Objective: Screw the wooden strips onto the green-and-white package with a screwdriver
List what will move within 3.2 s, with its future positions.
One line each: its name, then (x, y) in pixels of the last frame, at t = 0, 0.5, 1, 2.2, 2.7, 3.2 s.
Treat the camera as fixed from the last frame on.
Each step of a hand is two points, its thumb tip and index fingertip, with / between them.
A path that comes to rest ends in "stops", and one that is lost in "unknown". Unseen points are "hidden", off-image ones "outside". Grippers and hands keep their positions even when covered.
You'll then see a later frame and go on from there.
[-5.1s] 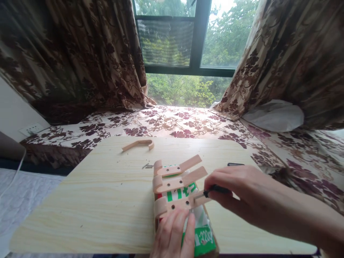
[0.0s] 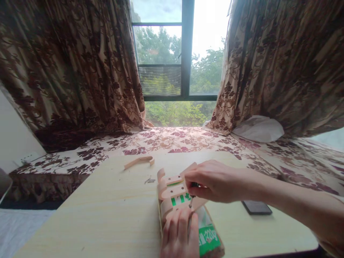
left hand: (191, 225)/(195, 215) (215, 257)/(196, 217) (217, 255)/(195, 216) (217, 252)/(198, 215) (218, 253)/(198, 216) (218, 257)/(198, 216)
right hand: (194, 190)/(195, 193) (199, 192)/(194, 193) (195, 190)/(193, 187) (194, 184)/(198, 184) (197, 186)/(198, 189) (201, 187)/(196, 190)

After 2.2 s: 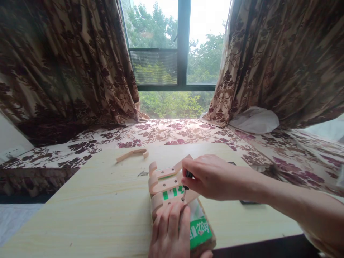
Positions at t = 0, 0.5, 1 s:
right hand: (186, 179)/(190, 179) (188, 182)/(190, 185) (192, 183)/(188, 185)

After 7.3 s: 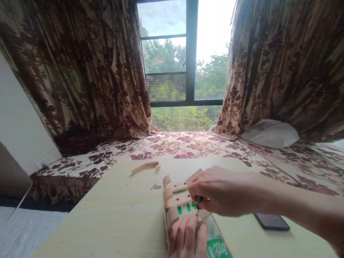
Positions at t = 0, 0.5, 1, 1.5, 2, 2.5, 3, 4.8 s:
black-handled screwdriver: (199, 200) (199, 197) (202, 193) (200, 194) (199, 199) (199, 198) stops
right hand: (207, 202)/(202, 206) (201, 200)/(198, 199) (199, 193)/(200, 191) (199, 194)/(199, 195) (201, 198)/(200, 204) (202, 198)/(202, 201) (200, 196)/(201, 198) (204, 196)/(202, 197)

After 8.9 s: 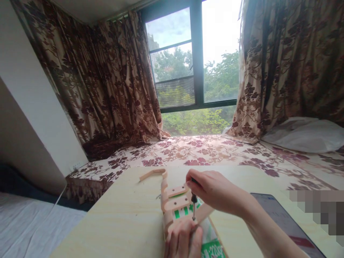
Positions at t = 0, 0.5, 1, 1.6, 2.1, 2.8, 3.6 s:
right hand: (190, 183)/(192, 189) (189, 183)/(195, 190) (195, 192)/(202, 199) (192, 201)/(191, 201) (188, 197)/(191, 197) (198, 202)/(193, 200) (191, 199)/(191, 201)

